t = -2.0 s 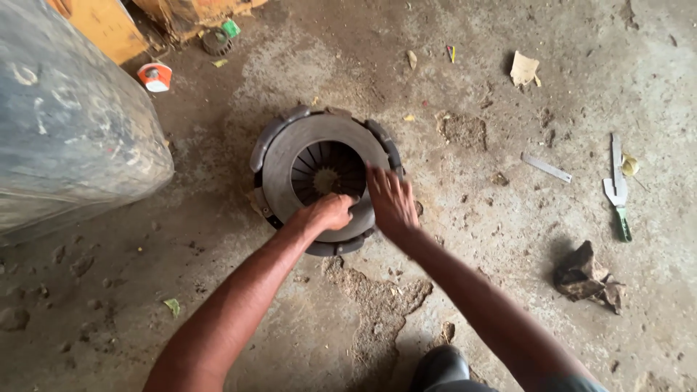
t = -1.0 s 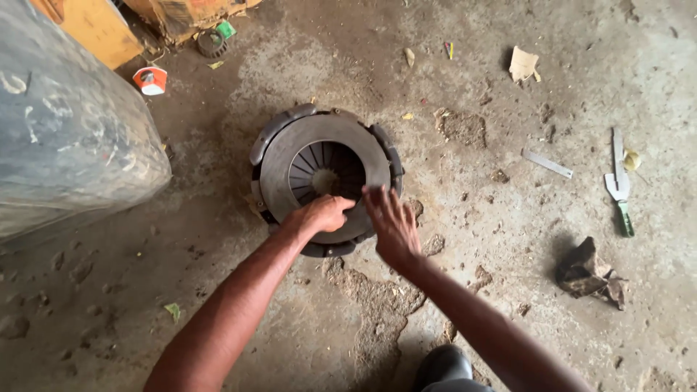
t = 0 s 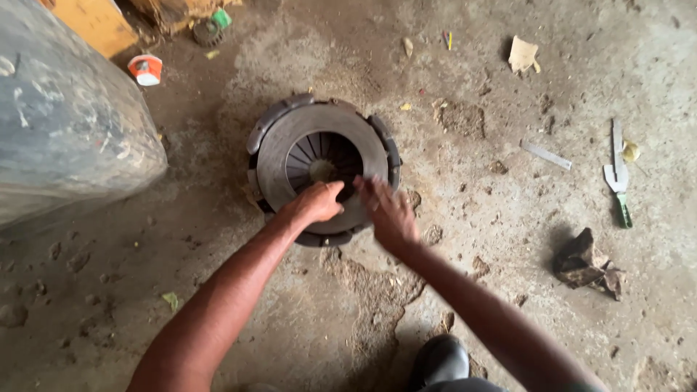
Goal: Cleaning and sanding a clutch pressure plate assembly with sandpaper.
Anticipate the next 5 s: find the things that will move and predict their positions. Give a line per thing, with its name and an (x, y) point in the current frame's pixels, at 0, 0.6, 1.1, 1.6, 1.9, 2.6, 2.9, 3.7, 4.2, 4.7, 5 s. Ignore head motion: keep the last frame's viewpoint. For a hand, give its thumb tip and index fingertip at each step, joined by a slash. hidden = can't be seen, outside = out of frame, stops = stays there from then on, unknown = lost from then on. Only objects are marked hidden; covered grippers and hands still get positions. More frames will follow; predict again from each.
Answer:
reddish sandpaper piece: hidden hidden hidden hidden hidden (366, 155) (367, 175) (364, 181) (364, 185) hidden hidden
left hand: (340, 209)/(340, 191) (332, 208)/(337, 183) (336, 206)/(337, 191) (335, 207)/(335, 189) (337, 210)/(336, 188) (353, 211)/(347, 193) (354, 220)/(346, 183) (350, 206)/(347, 195) (355, 207)/(349, 191) (341, 216)/(342, 202) (347, 213)/(343, 200)
right hand: (386, 215)/(360, 180) (389, 207)/(371, 169) (383, 224)/(363, 181) (382, 217)/(358, 176) (379, 219)/(360, 175) (382, 196)/(365, 154) (387, 206)/(364, 173) (383, 216)/(361, 178) (379, 216)/(361, 183) (383, 219)/(361, 187) (374, 199)/(357, 166)

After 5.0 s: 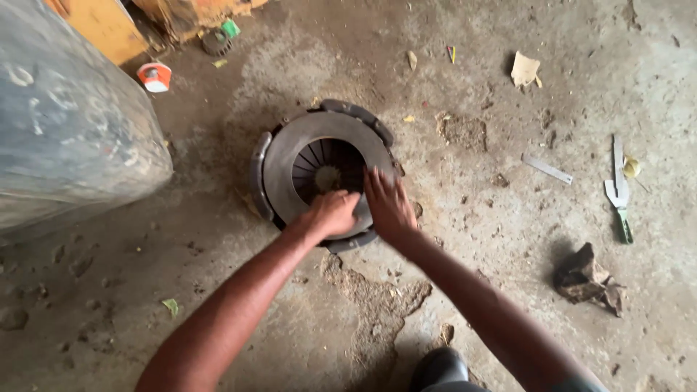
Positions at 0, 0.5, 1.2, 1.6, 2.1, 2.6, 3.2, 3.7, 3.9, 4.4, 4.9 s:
reddish sandpaper piece: hidden hidden hidden hidden hidden hidden hidden (381, 190) (378, 190) (358, 185) (349, 171)
left hand: (356, 218)/(352, 204) (351, 211)/(353, 200) (360, 221)/(354, 198) (353, 214)/(353, 199) (356, 216)/(354, 201) (357, 219)/(350, 204) (354, 222)/(350, 205) (348, 219)/(346, 197) (360, 189)/(353, 172) (353, 174)/(351, 170) (349, 178)/(354, 166)
right hand: (384, 205)/(368, 171) (385, 222)/(376, 187) (391, 215)/(391, 177) (392, 203)/(392, 163) (384, 206)/(380, 166) (386, 206)/(373, 170) (395, 207)/(377, 168) (395, 199)/(377, 183) (393, 192)/(381, 178) (365, 187)/(366, 175) (363, 179)/(361, 177)

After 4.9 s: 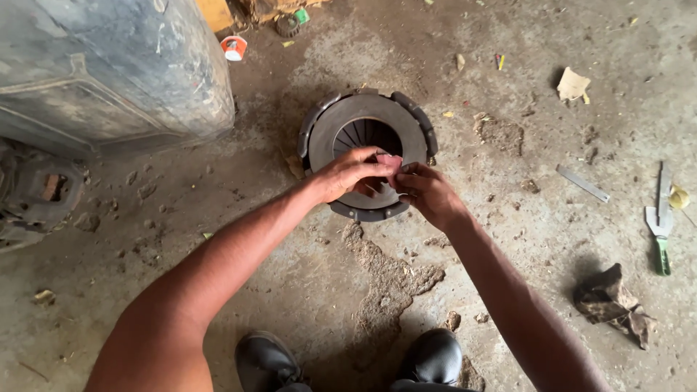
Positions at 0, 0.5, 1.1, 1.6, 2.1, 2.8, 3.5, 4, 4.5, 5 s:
round metal clutch pressure plate: (367, 152) (367, 152) (371, 165) (374, 163) (377, 161) (382, 165) (381, 166) stops
reddish sandpaper piece: (390, 167) (379, 168) (382, 194) (382, 192) (389, 189) (362, 187) (390, 197) (373, 199) (359, 192) (357, 192)
left hand: (389, 170)/(395, 163) (373, 172)/(370, 167) (337, 183)/(339, 168) (339, 192)/(345, 169) (336, 175)/(346, 144) (344, 203)/(344, 141) (351, 202)/(342, 145) (356, 203)/(343, 145) (352, 197)/(345, 145) (349, 201)/(343, 141)
right hand: (401, 176)/(399, 175) (394, 172)/(392, 166) (395, 191)/(384, 195) (393, 194)/(373, 194) (397, 200)/(378, 198) (371, 196)/(361, 192) (398, 203)/(379, 203) (385, 205)/(370, 205) (374, 202)/(364, 201) (368, 204)/(359, 201)

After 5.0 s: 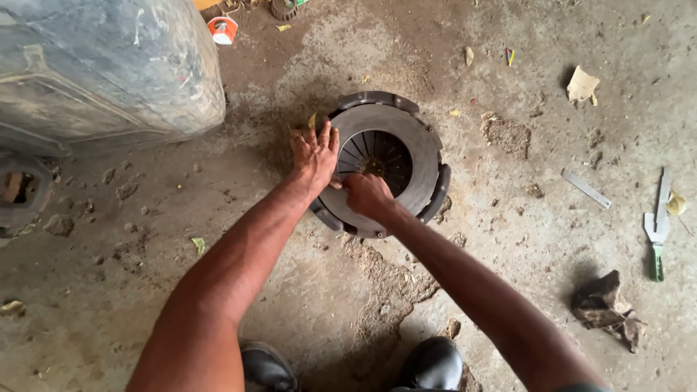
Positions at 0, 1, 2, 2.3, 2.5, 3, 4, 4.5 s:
round metal clutch pressure plate: (375, 163) (372, 171) (368, 183) (366, 185) (368, 186) (371, 184) (368, 188) (365, 189)
reddish sandpaper piece: (346, 182) (362, 197) (361, 209) (346, 209) (355, 207) (356, 205) (339, 204) (336, 201)
left hand: (337, 191)/(333, 126) (339, 169)/(311, 124) (330, 169)/(324, 120) (332, 169)/(327, 120) (334, 169)/(326, 120) (333, 167)/(327, 119) (328, 166)/(333, 118) (334, 161)/(329, 117)
right hand: (358, 195)/(348, 191) (373, 203)/(355, 198) (358, 214)/(355, 216) (346, 214)/(347, 217) (351, 212)/(356, 220) (348, 216)/(349, 214) (340, 207)/(342, 202) (335, 206)/(339, 201)

